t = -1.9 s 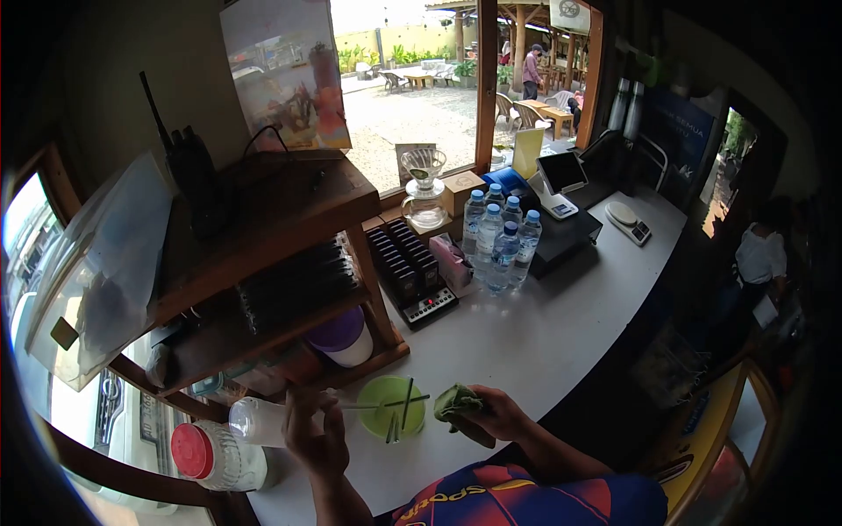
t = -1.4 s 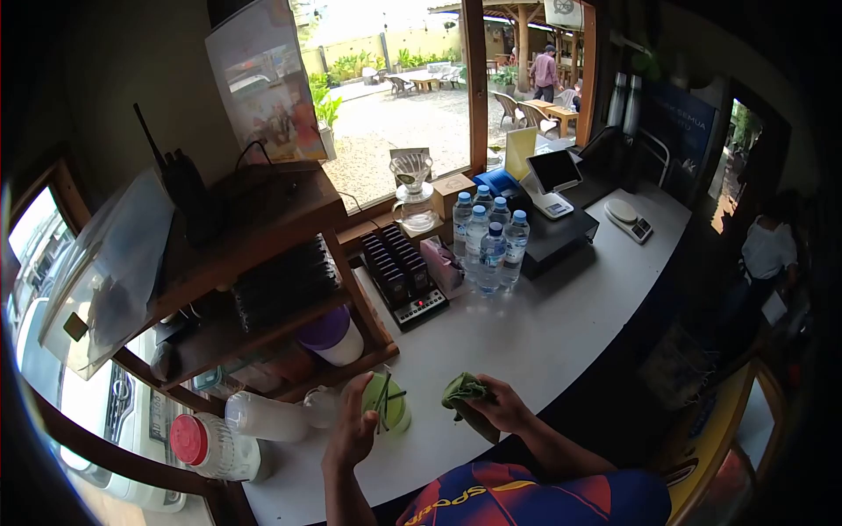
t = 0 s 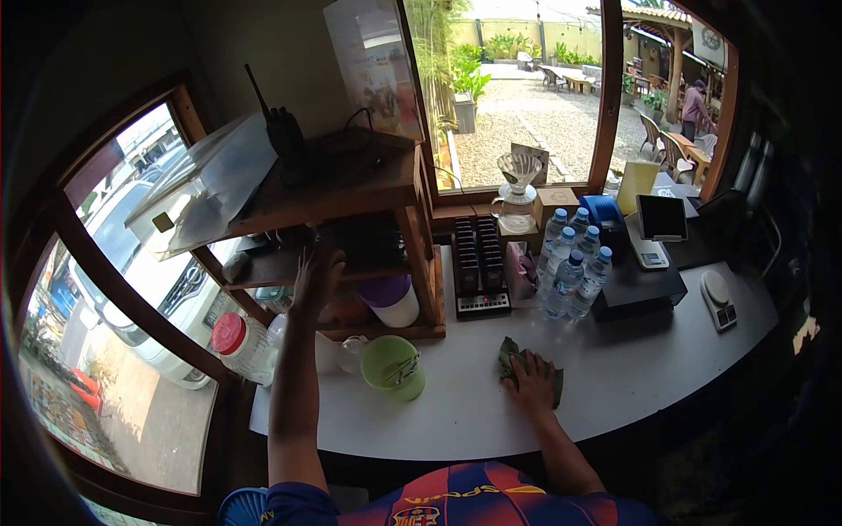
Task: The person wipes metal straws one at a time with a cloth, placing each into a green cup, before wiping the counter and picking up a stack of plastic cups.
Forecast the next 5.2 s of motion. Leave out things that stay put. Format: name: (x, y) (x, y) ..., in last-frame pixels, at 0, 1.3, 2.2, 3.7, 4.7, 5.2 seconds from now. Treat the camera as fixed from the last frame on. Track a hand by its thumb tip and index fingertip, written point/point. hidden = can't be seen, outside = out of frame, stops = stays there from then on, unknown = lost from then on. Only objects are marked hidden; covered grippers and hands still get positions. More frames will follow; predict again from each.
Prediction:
green cloth: (520, 362) (478, 376) (467, 391) (464, 423) (512, 433) (455, 403)
metal straw: hidden (463, 398) hidden (385, 364) hidden hidden
left hand: (341, 266)/(339, 255) (446, 398)/(452, 409) (461, 415)/(468, 413) (383, 363)/(368, 346) (347, 250)/(345, 243) (426, 407)/(430, 400)
right hand: (507, 382)/(514, 357) (491, 378)/(484, 369) (477, 390)/(473, 383) (468, 421)/(466, 415) (529, 430)/(527, 422) (469, 419)/(470, 394)

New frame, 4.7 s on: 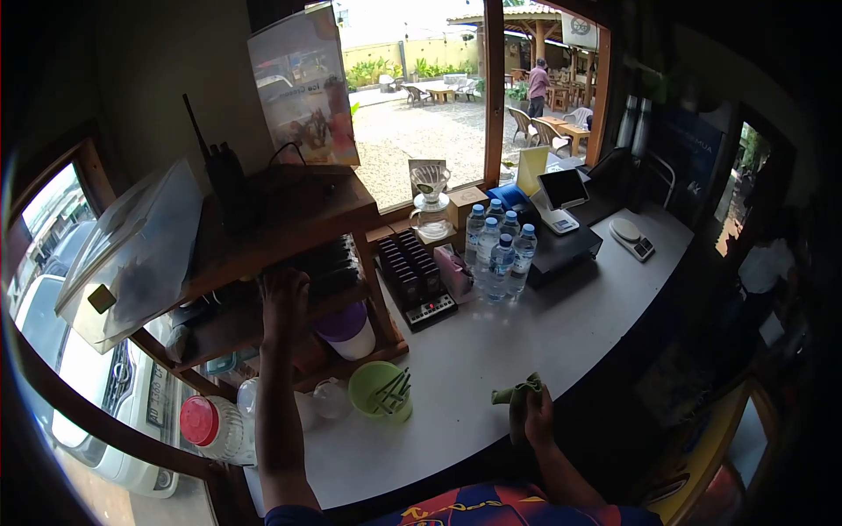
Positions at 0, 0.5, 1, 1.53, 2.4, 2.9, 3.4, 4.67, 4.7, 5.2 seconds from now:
green cloth: (518, 401) (470, 390) (484, 398) (485, 399) (460, 411) (460, 418) (487, 387) (435, 431) (435, 430) (444, 411)
metal straw: hidden (475, 381) (490, 368) (475, 386) (449, 415) (435, 375) (455, 423) (356, 385) (343, 383) (384, 378)
left hand: (305, 288)/(303, 281) (451, 402)/(454, 393) (475, 418)/(477, 423) (483, 421)/(489, 423) (462, 408)/(454, 398) (386, 406)/(376, 399) (462, 427)/(466, 424) (337, 399)/(325, 401) (331, 392)/(320, 393) (369, 380)/(361, 367)
right hand: (532, 390)/(525, 387) (491, 396)/(478, 377) (493, 382)/(481, 375) (496, 392)/(485, 389) (460, 420)/(453, 414) (468, 406)/(458, 402) (507, 369)/(495, 360) (437, 423)/(429, 417) (438, 421)/(430, 415) (450, 396)/(444, 390)

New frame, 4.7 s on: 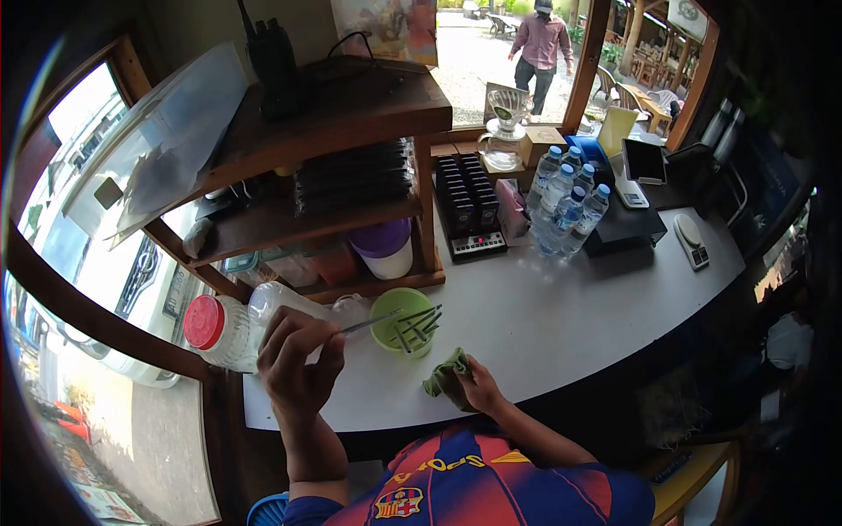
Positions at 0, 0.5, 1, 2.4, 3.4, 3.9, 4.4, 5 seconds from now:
green cloth: (449, 379) (464, 361) (473, 344) (475, 371) (486, 379) (454, 391) (454, 379) (467, 366)
metal straw: (364, 323) (414, 315) hidden hidden hidden hidden hidden hidden
metal straw: hidden hidden hidden (521, 347) (469, 378) (441, 392) (387, 327) hidden
left hand: (347, 330)/(333, 329) (396, 313)/(390, 296) (314, 235)/(314, 216) (471, 386)/(480, 364) (467, 394)/(477, 378) (444, 393)/(450, 375) (371, 321)/(368, 312) (343, 236)/(341, 219)
right hand: (454, 370)/(449, 361) (476, 347)/(471, 337) (490, 330)/(484, 321) (497, 366)/(490, 348) (495, 376)/(488, 359) (451, 399)/(442, 387) (456, 367)/(452, 364) (469, 349)/(463, 340)

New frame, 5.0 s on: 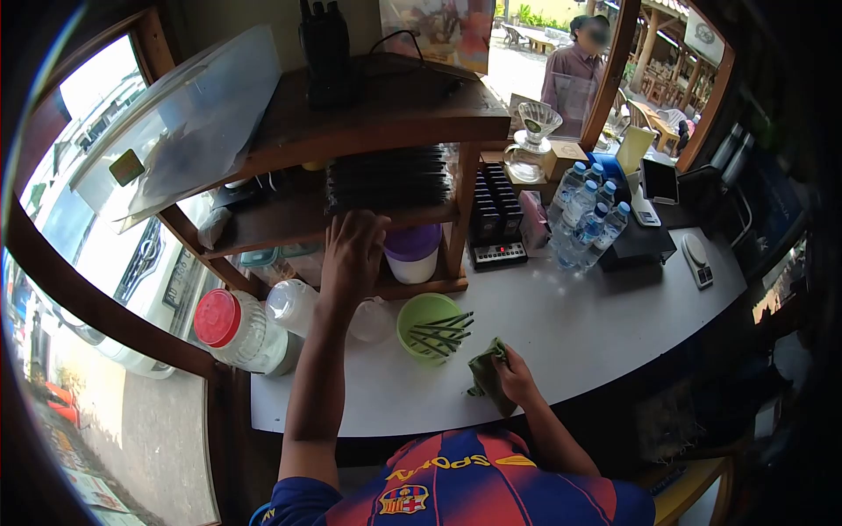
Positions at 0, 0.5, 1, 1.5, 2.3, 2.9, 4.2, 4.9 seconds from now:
green cloth: (489, 373) (491, 362) (557, 327) (510, 369) (488, 377) (481, 383) (503, 343) (501, 343)
metal straw: hidden (408, 221) (515, 315) (488, 355) (454, 397) (445, 417) (462, 323) (445, 333)
left hand: (382, 237)/(382, 219) (370, 218)/(368, 207) (467, 325)/(465, 321) (496, 382)/(501, 375) (470, 399)/(463, 382) (483, 417)/(469, 412) (459, 327)/(465, 303) (445, 317)/(442, 294)
right hand: (493, 356)/(487, 348) (498, 341)/(491, 335) (594, 336)/(571, 307) (528, 362)/(518, 349) (498, 381)/(489, 372) (490, 382)/(478, 378) (513, 330)/(511, 324) (510, 328)/(506, 326)

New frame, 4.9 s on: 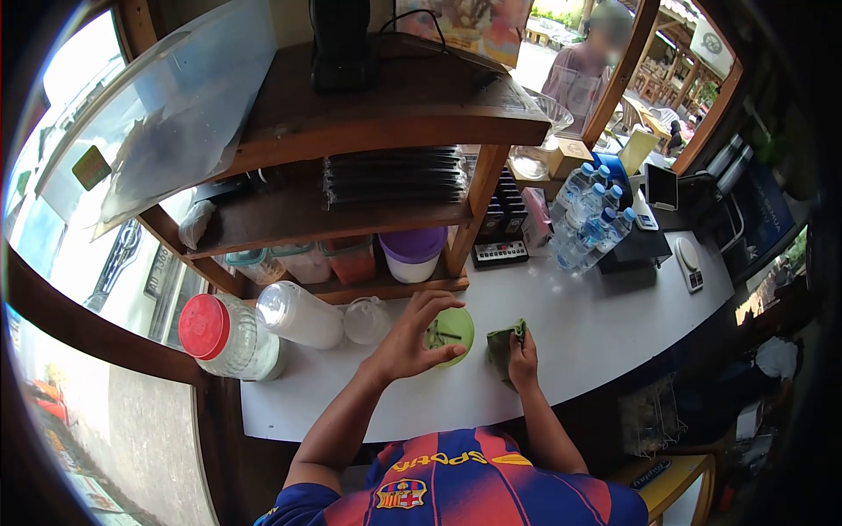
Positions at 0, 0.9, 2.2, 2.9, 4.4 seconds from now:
green cloth: (504, 347) (511, 351) (519, 389) (515, 425) (490, 380)
metal straw: hidden hidden (548, 353) hidden (446, 322)
left hand: (461, 332)/(458, 308) (371, 190)/(368, 177) (515, 401)/(517, 398) (505, 433)/(499, 417) (454, 323)/(453, 302)
right hand: (514, 333)/(509, 330) (525, 335)/(519, 329) (550, 384)/(536, 366) (532, 412)/(516, 409) (493, 359)/(489, 363)

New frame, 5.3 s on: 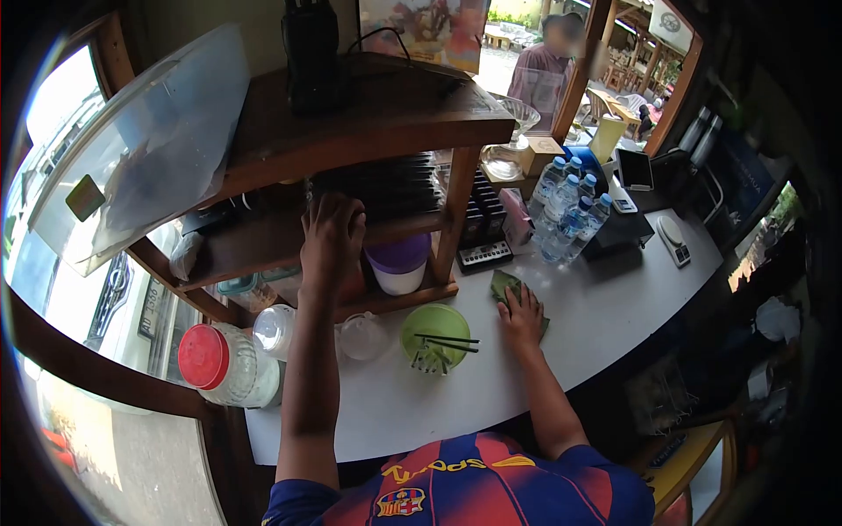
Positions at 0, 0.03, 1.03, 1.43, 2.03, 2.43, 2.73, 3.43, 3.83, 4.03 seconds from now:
green cloth: (513, 292) (509, 291) (494, 289) (500, 321) (516, 351) (549, 342) (534, 356) (539, 348) (517, 360) (523, 350)
metal straw: hidden hidden hidden (398, 216) (519, 330) (529, 373) (520, 379) (515, 381) (530, 342) (537, 333)
left hand: (358, 219)/(357, 210) (358, 220)/(357, 211) (348, 216)/(347, 210) (344, 249)/(344, 242) (520, 374)/(518, 368) (528, 387)/(527, 388) (528, 381)/(526, 376) (514, 383)/(524, 374) (500, 384)/(518, 376) (523, 386)/(490, 352)
right hand: (497, 309)/(505, 291) (495, 305)/(502, 287) (490, 303)/(492, 286) (508, 329)/(508, 316) (521, 370)/(515, 338) (546, 357)/(541, 333) (535, 360)/(526, 350) (538, 363)/(527, 350) (515, 374)/(509, 355) (527, 368)/(518, 353)

